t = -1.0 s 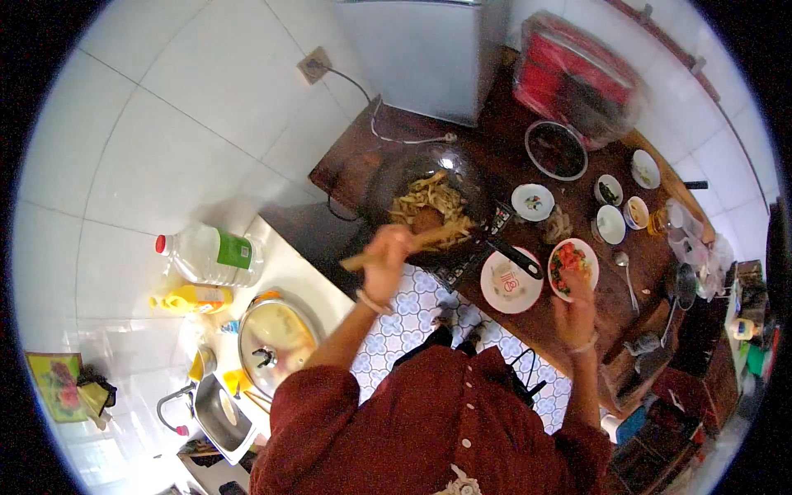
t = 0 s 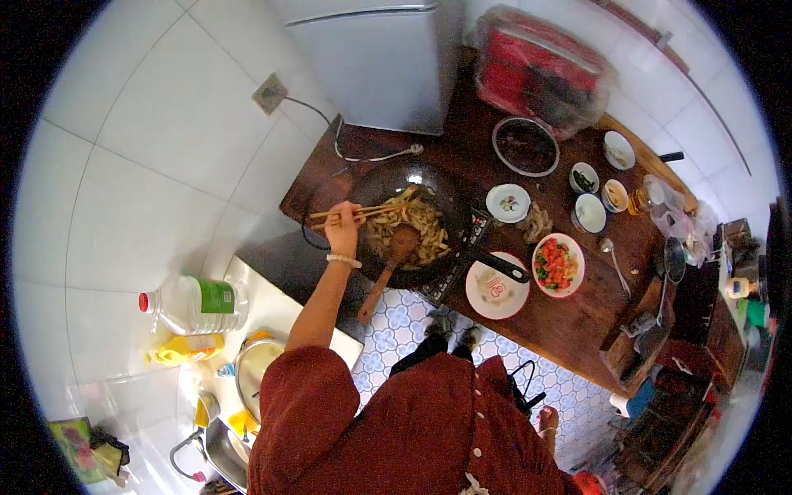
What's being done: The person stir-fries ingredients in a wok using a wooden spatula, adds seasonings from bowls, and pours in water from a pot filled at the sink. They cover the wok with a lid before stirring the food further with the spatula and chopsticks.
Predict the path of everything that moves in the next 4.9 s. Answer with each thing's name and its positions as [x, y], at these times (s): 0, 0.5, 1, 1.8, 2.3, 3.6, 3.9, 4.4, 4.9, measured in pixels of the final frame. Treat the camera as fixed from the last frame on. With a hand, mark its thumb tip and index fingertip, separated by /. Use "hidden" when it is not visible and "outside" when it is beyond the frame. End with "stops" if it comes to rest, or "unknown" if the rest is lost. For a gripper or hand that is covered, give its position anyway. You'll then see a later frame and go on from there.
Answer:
wooden chopsticks: [355, 215] [347, 217] [378, 227] [362, 222] [450, 303] [432, 394] [441, 351] [448, 284] [430, 273]
piece of stir-fried food: hidden hidden hidden [428, 200] [535, 348] hidden hidden hidden hidden
left hand: [352, 203]/[359, 210] [336, 209]/[345, 214] [381, 216]/[384, 219] [327, 218]/[339, 224] [375, 233]/[390, 261] [384, 297]/[396, 348] [385, 250]/[397, 279] [374, 253]/[392, 266] [355, 271]/[374, 280]

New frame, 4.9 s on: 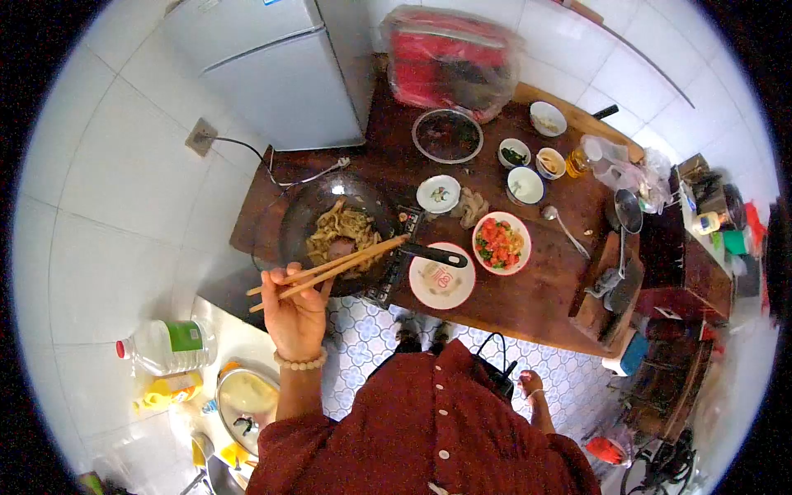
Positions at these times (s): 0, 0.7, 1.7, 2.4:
wooden chopsticks: [329, 269] [304, 295] [293, 336] [295, 311]
red-rimmed bowl of chopped peppers: [501, 243] [501, 243] [511, 250] [540, 257]
left hand: [265, 278]/[278, 282] [251, 314]/[266, 316] [249, 379]/[262, 375] [300, 307]/[296, 302]
right hand: [519, 377]/[520, 373] [536, 322]/[534, 321] [520, 273]/[521, 266] [535, 296]/[529, 299]

